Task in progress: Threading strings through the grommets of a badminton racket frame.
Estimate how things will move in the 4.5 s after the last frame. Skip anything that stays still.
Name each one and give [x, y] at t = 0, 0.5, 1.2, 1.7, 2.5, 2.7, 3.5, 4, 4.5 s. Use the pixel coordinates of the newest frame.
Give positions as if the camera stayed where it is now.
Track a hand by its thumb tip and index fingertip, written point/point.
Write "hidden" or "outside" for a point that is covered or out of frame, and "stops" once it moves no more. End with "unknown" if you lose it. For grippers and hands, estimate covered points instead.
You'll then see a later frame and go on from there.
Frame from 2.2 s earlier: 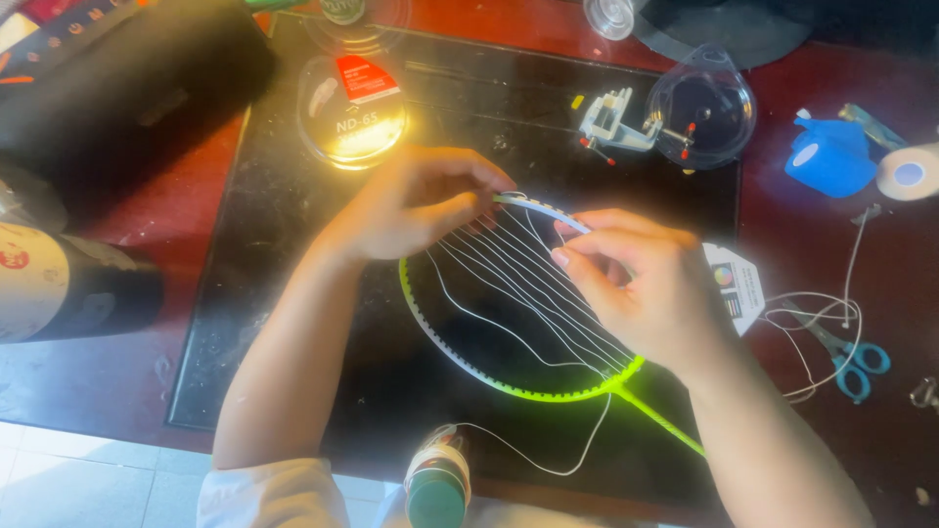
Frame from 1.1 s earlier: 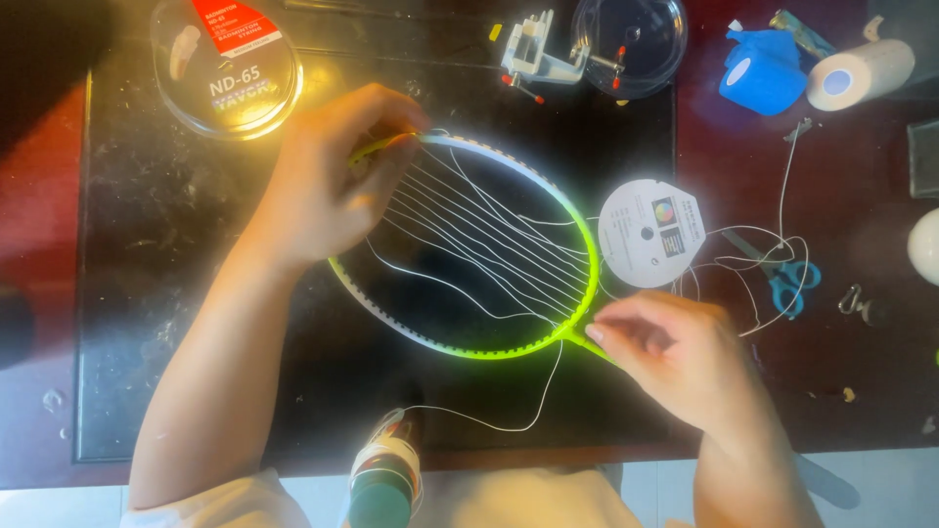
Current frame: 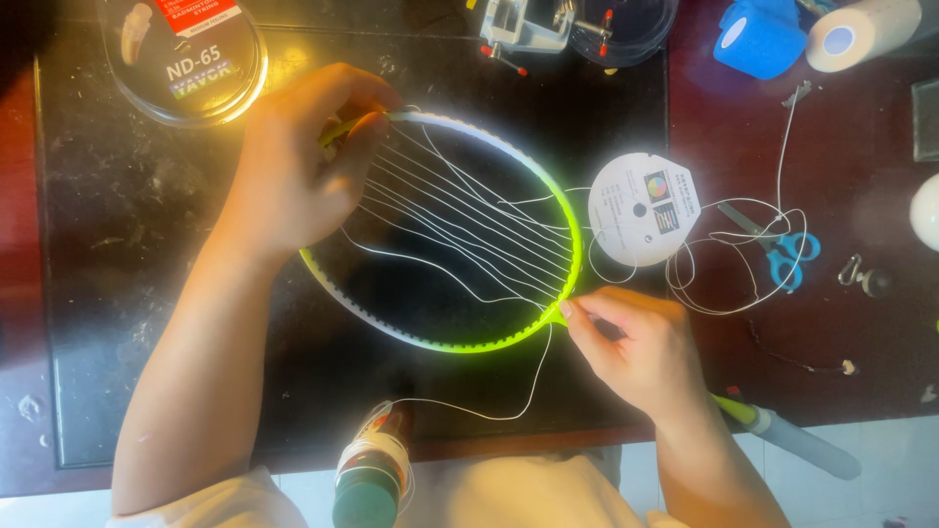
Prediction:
right hand: [568, 309]/[573, 305] [572, 304]/[570, 307] [573, 305]/[572, 307] [574, 305]/[574, 307] [582, 296]/[574, 302] [582, 291]/[575, 298] [589, 273]/[581, 298] [592, 266]/[586, 303] [590, 248]/[587, 297]

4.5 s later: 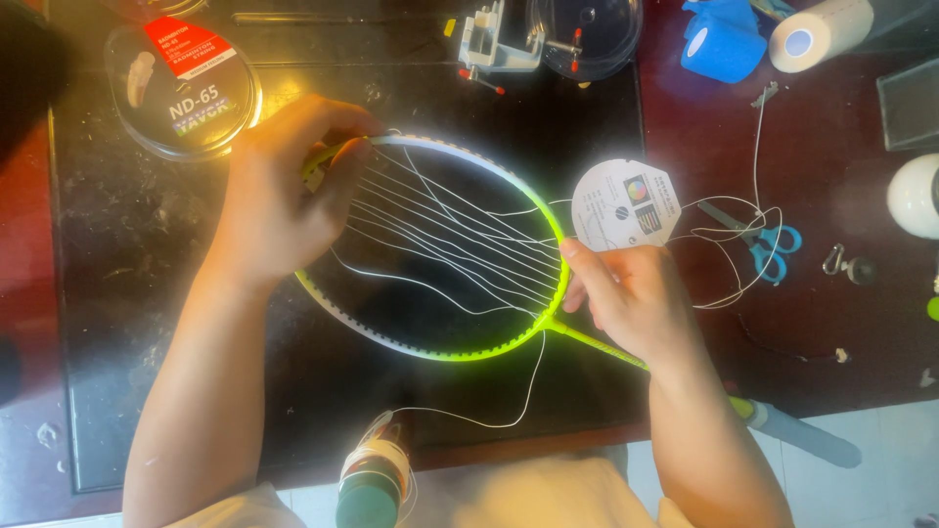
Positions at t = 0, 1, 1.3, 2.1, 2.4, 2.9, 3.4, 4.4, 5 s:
white racket string: [455, 242] [452, 241] [461, 244] [450, 255] [411, 259] [402, 242] [502, 270] [425, 234] [496, 264]
left hand: [358, 148]/[366, 122] [364, 158]/[352, 136] [392, 173]/[386, 149] [396, 193]/[391, 180] [108, 110]/[141, 119] outside [498, 256]/[472, 241] outside [471, 231]/[468, 221]
right hand: [572, 251]/[573, 300] [564, 220]/[554, 209] [564, 212]/[556, 208] [559, 222]/[551, 213] [556, 221]/[548, 210] [557, 222]/[548, 208] [557, 225]/[546, 209] [547, 227]/[540, 215] [549, 230]/[542, 214]

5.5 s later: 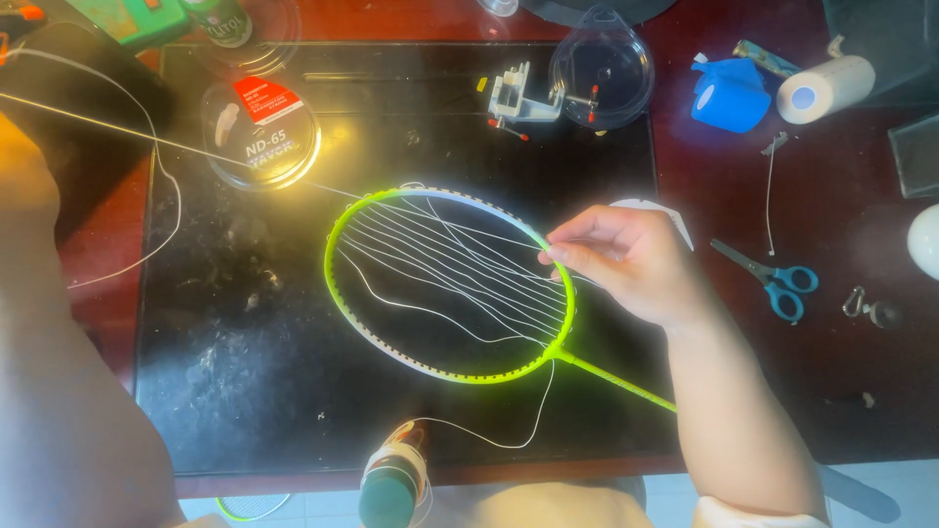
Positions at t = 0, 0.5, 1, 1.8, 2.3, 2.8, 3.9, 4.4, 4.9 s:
neon yellow and white badminton racket: [456, 289] [455, 289] [454, 290] [455, 287] [448, 293] [455, 291] [435, 321] [454, 299] [450, 298]
white racket string: [514, 285] [521, 285] [524, 287] [461, 263] [447, 268] hidden [467, 322] [442, 267] [444, 255]
right hand: [558, 253]/[553, 243] [560, 252]/[551, 244] [564, 252]/[552, 247] [571, 236]/[547, 237] [554, 265]/[540, 253] [547, 257]/[532, 239] [518, 197]/[478, 146] [862, 133]/[800, 170] unknown

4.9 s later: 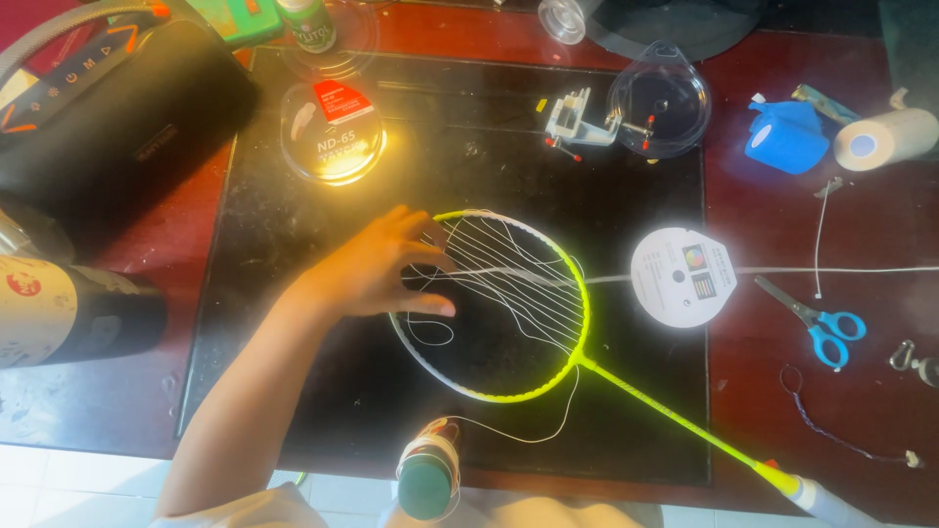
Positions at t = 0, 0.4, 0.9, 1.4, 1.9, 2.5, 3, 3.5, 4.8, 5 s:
white racket string: [495, 264] [494, 259] [501, 265] [511, 271] [523, 278] [530, 275] [517, 282] [513, 281] [503, 283] [501, 283]
left hand: [447, 299]/[449, 264] [359, 207]/[359, 196] [357, 90]/[349, 35] [476, 221]/[476, 201] [488, 221]/[500, 206] [510, 229]/[530, 186] [509, 216]/[511, 210] [507, 213]/[514, 206] [498, 220]/[516, 191] [498, 221]/[515, 196]

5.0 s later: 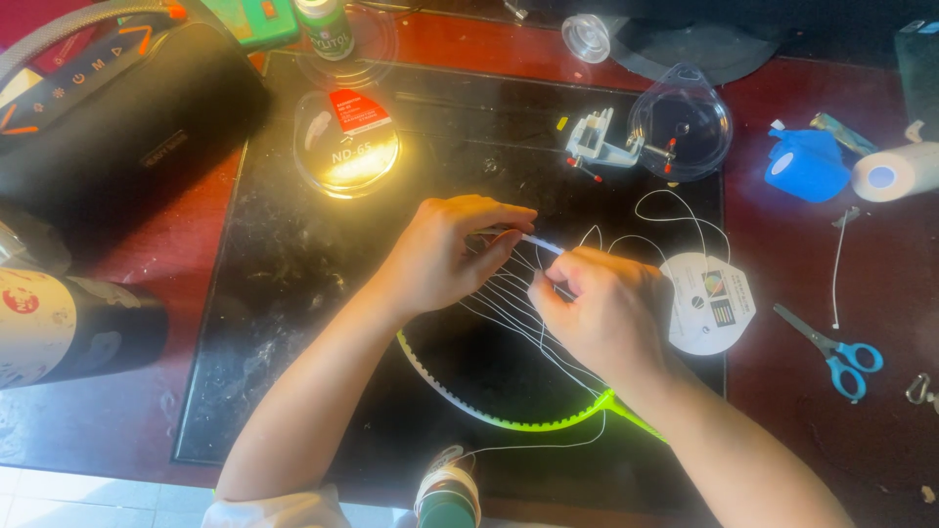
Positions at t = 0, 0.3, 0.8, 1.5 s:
white racket string: [514, 305] [519, 309] [536, 312] [541, 307]
left hand: [512, 242]/[531, 216] [524, 240]/[536, 219] [523, 215]/[518, 204] [498, 231]/[498, 215]
right hand: [537, 275]/[557, 288] [535, 264]/[551, 268] [532, 250]/[548, 224] [540, 219]/[531, 204]

